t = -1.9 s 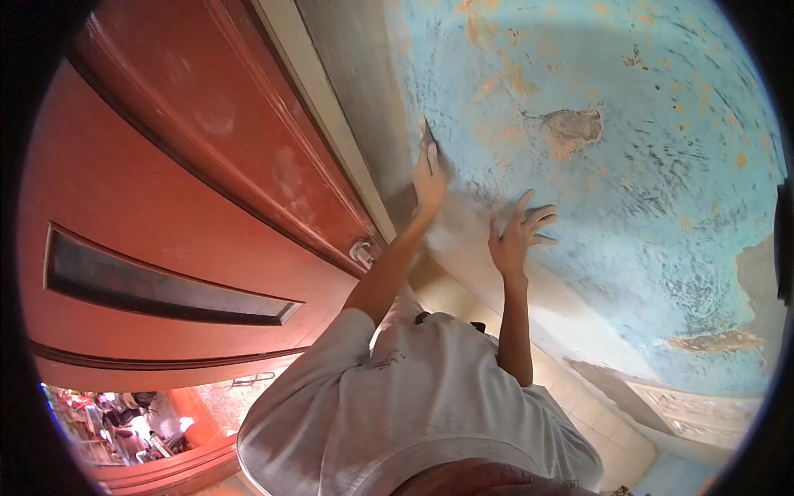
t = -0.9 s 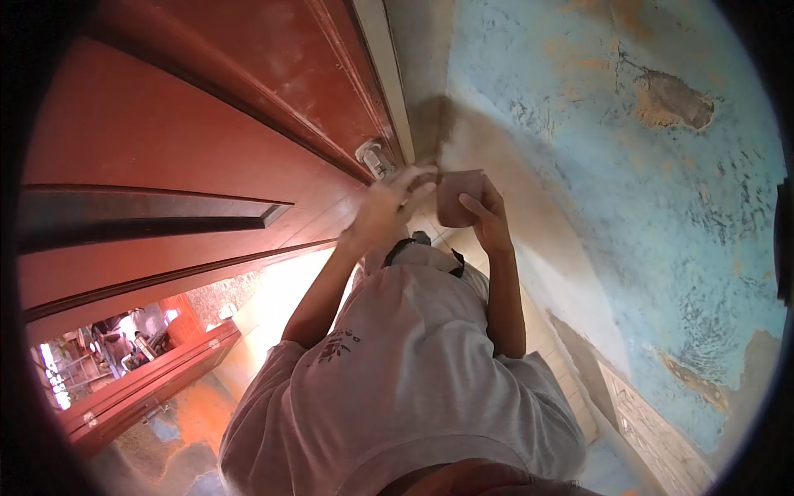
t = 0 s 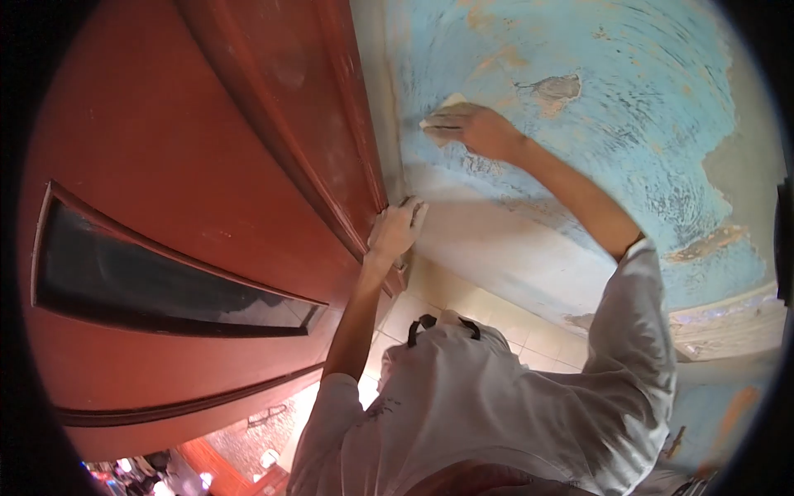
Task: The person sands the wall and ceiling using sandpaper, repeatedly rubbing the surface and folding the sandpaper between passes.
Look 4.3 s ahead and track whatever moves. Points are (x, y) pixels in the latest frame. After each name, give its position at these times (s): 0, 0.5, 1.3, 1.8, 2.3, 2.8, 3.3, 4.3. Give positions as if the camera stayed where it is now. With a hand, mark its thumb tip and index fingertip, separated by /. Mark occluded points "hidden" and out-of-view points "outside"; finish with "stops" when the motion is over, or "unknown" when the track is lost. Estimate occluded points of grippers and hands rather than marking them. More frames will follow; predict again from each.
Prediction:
folded sandpaper sheet: (444, 119) (418, 66) (416, 54) (418, 56) (421, 44) (419, 55) (420, 51) (416, 66)
right hand: (457, 132)/(427, 127) (426, 85)/(403, 75) (431, 75)/(422, 67) (433, 74)/(412, 64) stops

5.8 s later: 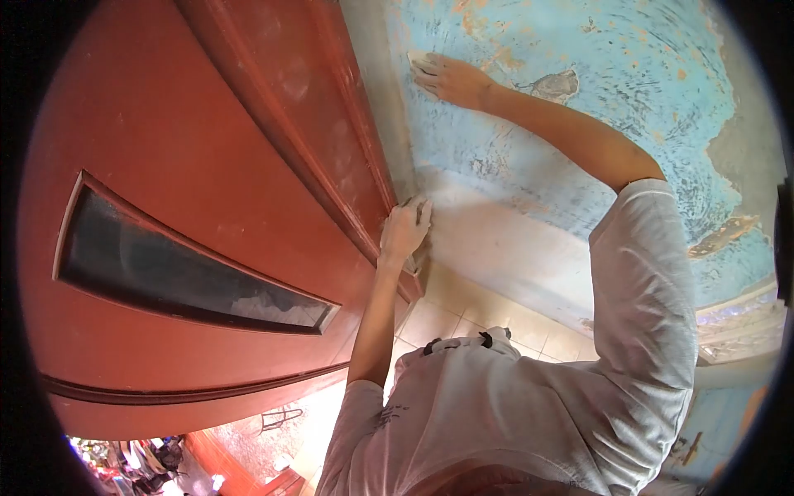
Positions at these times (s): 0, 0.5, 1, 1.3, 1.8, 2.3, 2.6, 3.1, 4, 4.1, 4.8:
folded sandpaper sheet: (422, 67) (418, 42) (424, 71) (422, 71) (422, 68) (423, 35) (423, 37) (420, 42) (426, 36) (425, 71) (419, 34)
right hand: (442, 87)/(419, 78) (433, 56)/(415, 47) (441, 78)/(418, 71) (441, 76)/(418, 69) (439, 80)/(416, 72) (438, 57)/(415, 46) (440, 57)/(416, 46) (438, 59)/(413, 49) (439, 58)/(415, 48) (441, 76)/(418, 69) (436, 54)/(408, 46)

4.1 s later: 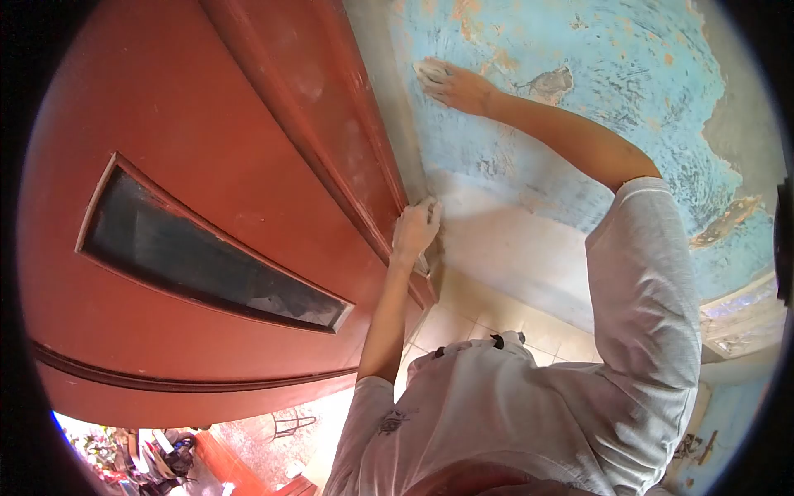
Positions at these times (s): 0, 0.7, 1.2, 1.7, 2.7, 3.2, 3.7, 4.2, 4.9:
folded sandpaper sheet: (429, 77) (421, 42) (428, 69) (424, 41) (459, 223) (513, 285) (545, 286) (554, 288) (447, 151)
left hand: (439, 206)/(435, 207) (436, 205)/(432, 204) (436, 206)/(433, 207) (439, 206)/(435, 209) (458, 233)/(452, 218) (505, 288)/(497, 272) (543, 281)/(539, 266) (554, 289)/(549, 283) (453, 148)/(443, 137)
right hand: (444, 80)/(422, 75) (438, 60)/(412, 53) (446, 81)/(425, 75) (436, 60)/(417, 49) (454, 228)/(447, 219) (532, 275)/(524, 272) (557, 279)/(552, 279) (563, 269)/(563, 267) (537, 197)/(535, 188)

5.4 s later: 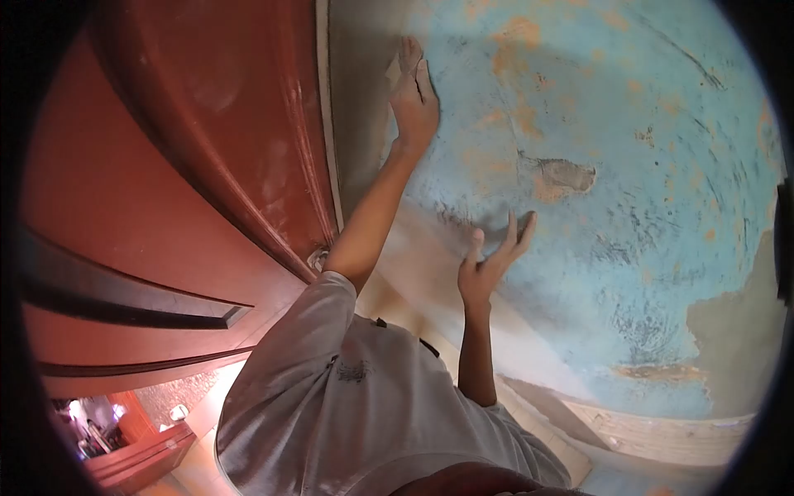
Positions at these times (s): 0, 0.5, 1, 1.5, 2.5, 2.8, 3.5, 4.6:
folded sandpaper sheet: (402, 64) (406, 80) (418, 85) (413, 91) (408, 71) (408, 69) (406, 72) (413, 96)
left hand: (430, 72)/(416, 46) (432, 79)/(421, 51) (440, 91)/(431, 64) (426, 93)/(423, 66) (424, 85)/(420, 55) (423, 83)/(421, 49) (422, 91)/(422, 55) (426, 105)/(423, 74)
right hand: (479, 230)/(516, 211) (467, 223)/(512, 206) (464, 225)/(503, 208) (466, 229)/(502, 210) (464, 232)/(503, 210) (465, 237)/(504, 213) (466, 242)/(497, 214) (468, 246)/(499, 219)

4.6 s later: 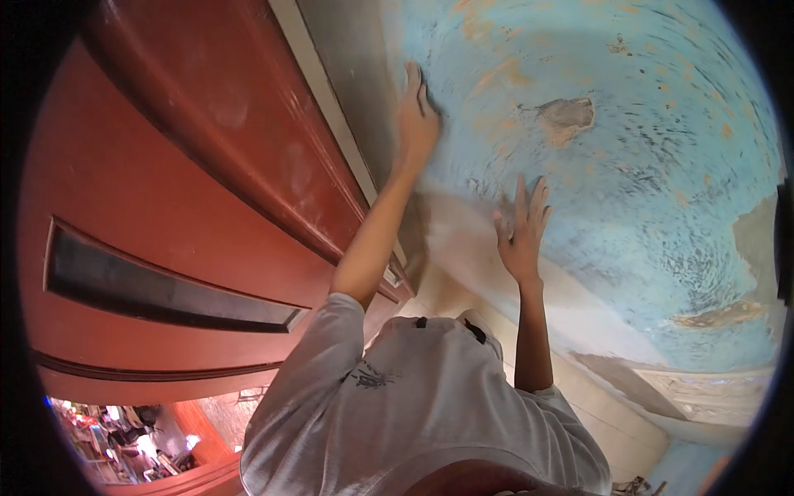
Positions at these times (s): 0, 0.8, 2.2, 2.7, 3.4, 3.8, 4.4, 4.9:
folded sandpaper sheet: (408, 84) (411, 79) (399, 60) (404, 81) (405, 77) (401, 69) stops
left hand: (423, 89)/(411, 63) (423, 78)/(413, 56) (416, 71)/(405, 42) (421, 109)/(411, 60) (420, 100)/(405, 54) stops
right hand: (499, 212)/(522, 178) (508, 232)/(531, 195) (511, 236)/(538, 203) (507, 219)/(539, 187) stops

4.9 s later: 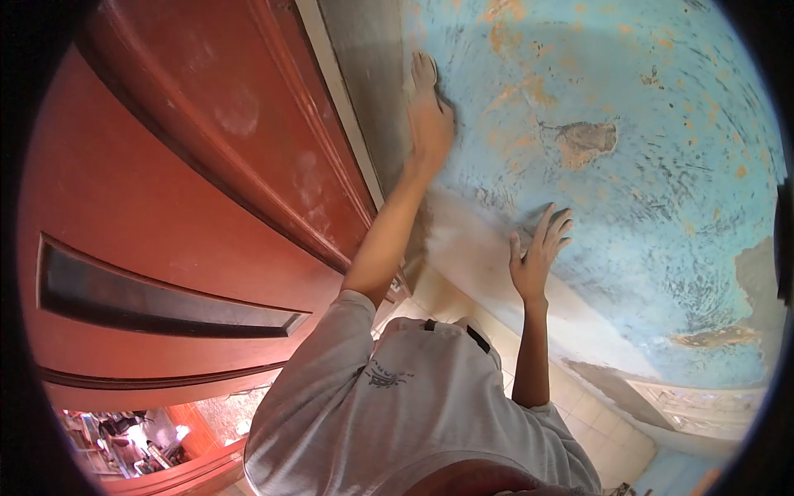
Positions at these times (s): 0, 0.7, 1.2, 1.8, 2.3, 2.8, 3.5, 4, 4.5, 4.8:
folded sandpaper sheet: (418, 74) (424, 84) (422, 60) (423, 77) (424, 78) (422, 79) (426, 96) (499, 294) (528, 344) (505, 377)
left hand: (434, 103)/(425, 55) (436, 100)/(430, 60) (441, 74)/(425, 48) (433, 81)/(427, 57) (433, 84)/(428, 58) (432, 84)/(429, 58) (437, 98)/(433, 74) (500, 287)/(502, 279) (523, 353)/(520, 339) (499, 380)/(497, 367)
right hand: (517, 233)/(554, 207) (516, 231)/(553, 207) (517, 233)/(553, 208) (516, 231)/(553, 209) (515, 230)/(553, 210) (516, 233)/(553, 210) (517, 239)/(554, 211) (521, 298)/(528, 274) (549, 339)/(549, 335) (517, 373)/(515, 365)

